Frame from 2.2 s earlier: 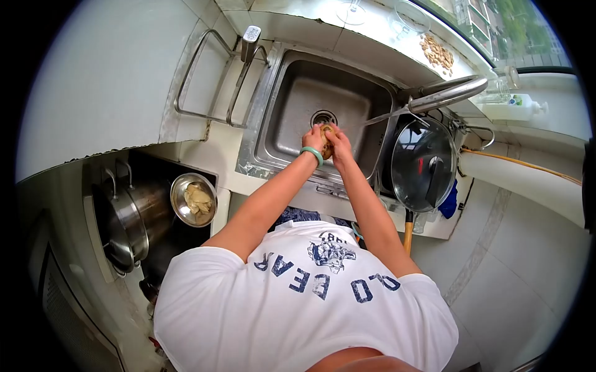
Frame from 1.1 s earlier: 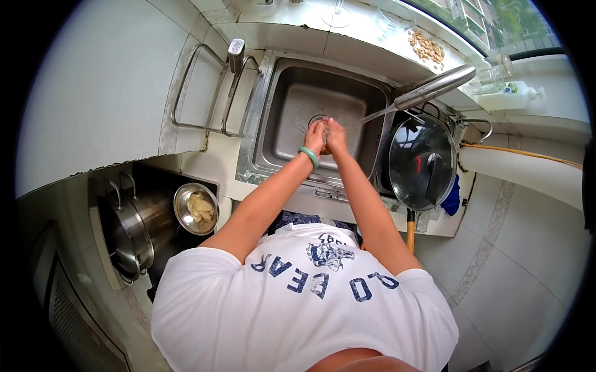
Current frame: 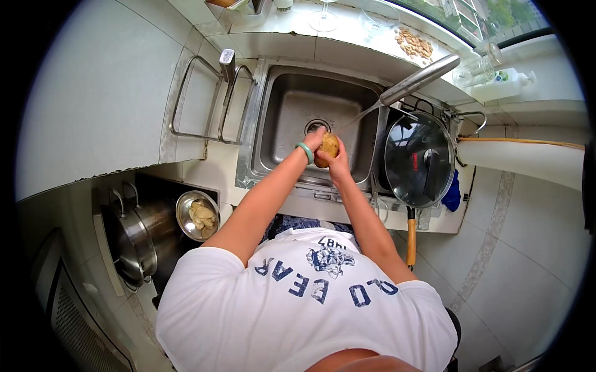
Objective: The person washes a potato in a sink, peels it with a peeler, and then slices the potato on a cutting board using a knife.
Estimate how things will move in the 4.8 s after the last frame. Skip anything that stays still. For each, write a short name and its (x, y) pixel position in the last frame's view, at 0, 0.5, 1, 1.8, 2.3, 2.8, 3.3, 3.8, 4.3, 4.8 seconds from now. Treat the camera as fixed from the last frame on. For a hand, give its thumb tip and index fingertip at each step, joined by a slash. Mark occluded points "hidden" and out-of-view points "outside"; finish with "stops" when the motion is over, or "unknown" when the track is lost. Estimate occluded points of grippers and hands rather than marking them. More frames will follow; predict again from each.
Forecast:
yellow-brown potato: (327, 149) (325, 148) (316, 142) (315, 146) (320, 144) (324, 145) (319, 145) (322, 144) (319, 144) (321, 149)
left hand: (324, 127)/(328, 133) (315, 134)/(321, 137) (306, 132)/(312, 134) (308, 132)/(309, 134) (315, 131)/(318, 132) (318, 135)/(321, 133) (311, 130)/(317, 127) (312, 132)/(316, 128) (314, 127)/(318, 128) (315, 133)/(327, 132)
right hand: (317, 153)/(332, 136) (324, 135)/(326, 137) (320, 133)/(317, 133) (320, 136)/(313, 136) (326, 135)/(319, 133) (331, 131)/(325, 130) (321, 131)/(324, 133) (325, 131)/(327, 132) (320, 143)/(325, 131) (325, 128)/(322, 127)

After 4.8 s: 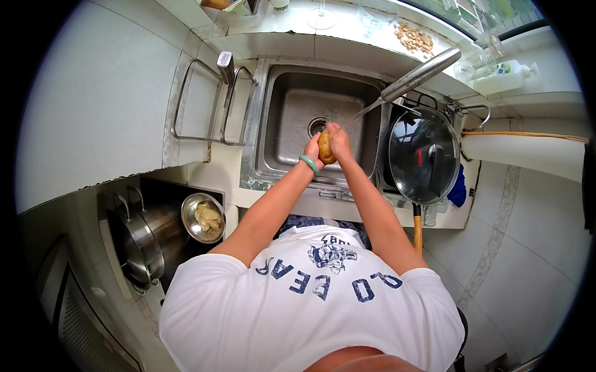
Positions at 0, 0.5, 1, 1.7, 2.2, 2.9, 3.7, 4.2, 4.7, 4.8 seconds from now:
yellow-brown potato: (325, 147) (328, 144) (325, 143) (323, 140) (324, 142) (327, 144) (301, 151) (289, 159) stops
metal kitchen scissors: (383, 196) (383, 196) (383, 196) (383, 196) (383, 196) (383, 196) (379, 195) (324, 152) (331, 162) (330, 159)
left hand: (318, 131)/(330, 130) (321, 124)/(332, 127) (317, 129)/(326, 129) (317, 126)/(321, 127) (317, 126)/(322, 126) (321, 129)/(323, 130) (294, 135)/(298, 141) (279, 144)/(286, 149) stops
right hand: (328, 126)/(325, 126) (325, 130)/(331, 123) (325, 133)/(327, 130) (326, 137)/(327, 128) (329, 132)/(327, 126) (361, 181)/(361, 173) (381, 216)/(388, 205) (338, 164)/(337, 160) (337, 167)/(340, 174) (347, 154)/(329, 172)

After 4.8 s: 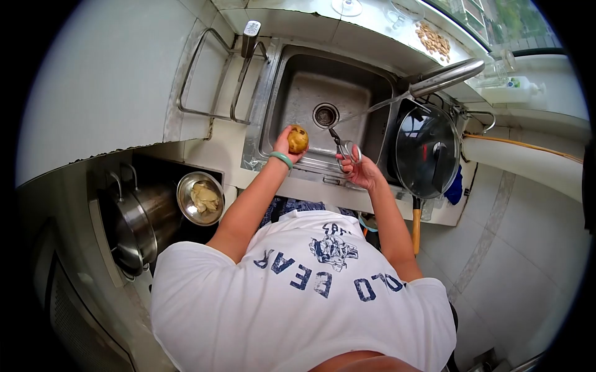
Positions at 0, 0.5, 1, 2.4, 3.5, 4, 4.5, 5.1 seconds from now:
yellow-brown potato: (298, 140) (298, 142) (297, 141) (320, 128) (328, 124) stops
metal kitchen scissors: (342, 145) (342, 138) (337, 127) (428, 190) (450, 212) stops
metal vegetable peeler: (343, 183) (343, 183) (343, 183) (343, 183) (343, 183) (343, 183) (343, 183) (348, 123)
left hand: (289, 125)/(295, 129) (288, 127)/(295, 131) (288, 127)/(295, 131) (318, 114)/(321, 115) (317, 109)/(330, 116) (324, 111)/(324, 116) stops
right hand: (357, 142)/(337, 158) (371, 135)/(334, 151) (352, 121)/(324, 137) (431, 212)/(435, 209) (429, 191)/(440, 188) (388, 168)/(392, 161) (362, 190)/(362, 183) (349, 126)/(351, 121)

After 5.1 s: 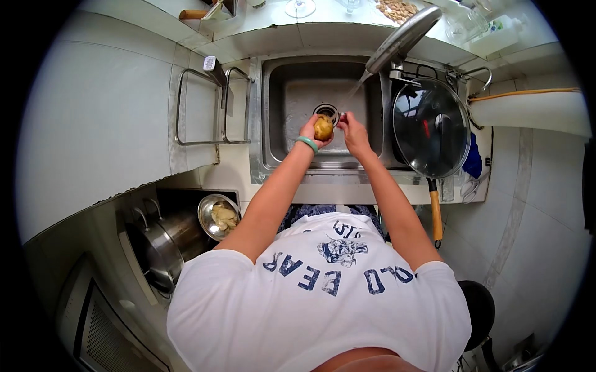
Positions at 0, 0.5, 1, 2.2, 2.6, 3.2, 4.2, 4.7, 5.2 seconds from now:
yellow-brown potato: (323, 127) (321, 131) (322, 131) (320, 137) (319, 135) (301, 139) (326, 129) (332, 124) (323, 136)
metal vegetable peeler: (343, 119) (336, 124) (336, 122) (338, 126) (339, 126) (334, 118) (345, 128) (348, 124) (373, 105)
left hand: (315, 113)/(321, 118) (310, 117)/(319, 121) (308, 118)/(319, 122) (313, 120)/(317, 120) (311, 120)/(317, 121) (292, 125)/(298, 128) (336, 142)/(327, 120) (337, 141)/(324, 112) (330, 135)/(326, 132)
right hand: (340, 122)/(341, 116) (332, 130)/(325, 118) (333, 129)/(327, 117) (333, 133)/(318, 117) (331, 130)/(323, 117) (333, 107)/(332, 104) (329, 118)/(334, 118) (332, 119)/(337, 113) (370, 91)/(367, 89)

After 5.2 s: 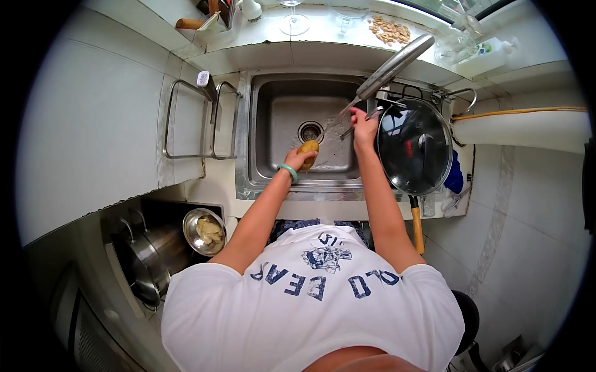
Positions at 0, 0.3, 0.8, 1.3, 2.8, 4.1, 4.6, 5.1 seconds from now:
yellow-brown potato: (308, 153) (300, 153) (297, 152) (293, 153) (301, 151) (310, 152) (306, 147) (304, 146)
metal vegetable peeler: (359, 125) (400, 100) (363, 128) (335, 147) (313, 153) (317, 152) (323, 148) (332, 136)
left hand: (315, 153)/(311, 150) (305, 150)/(300, 149) (290, 145)/(296, 145) (286, 145)/(293, 145) (291, 141)/(309, 146) (304, 147)/(315, 148) (294, 136)/(314, 144) (293, 138)/(303, 138)
right hand: (357, 111)/(354, 109) (385, 92)/(383, 92) (361, 117)/(362, 114) (321, 169)/(323, 148) (320, 162)/(326, 162) (323, 159)/(328, 160) (326, 149)/(328, 154) (338, 148)/(342, 148)

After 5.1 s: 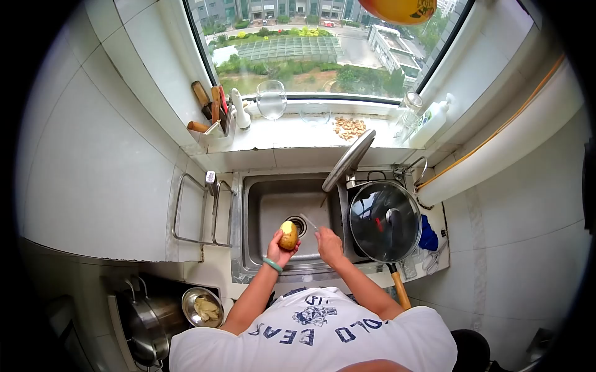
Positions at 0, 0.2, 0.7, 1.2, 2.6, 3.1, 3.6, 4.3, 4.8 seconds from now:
metal vegetable peeler: (311, 224) (298, 234) (312, 225) (295, 234) (301, 234) (314, 222) (314, 219) (311, 229) (303, 222)
left hand: (279, 229)/(288, 228) (278, 227)/(295, 227) (279, 228)/(300, 228) (276, 226)/(290, 224) (282, 223)/(291, 223) (282, 227)/(293, 227) (286, 226)/(297, 225) (306, 243)/(291, 227) (295, 243)/(284, 229)
right hand: (317, 233)/(320, 233) (303, 239)/(309, 241) (314, 229)/(318, 236) (302, 242)/(307, 244) (307, 241)/(313, 243) (315, 228)/(320, 234) (309, 228)/(310, 232) (317, 238)/(323, 242) (307, 231)/(313, 233)

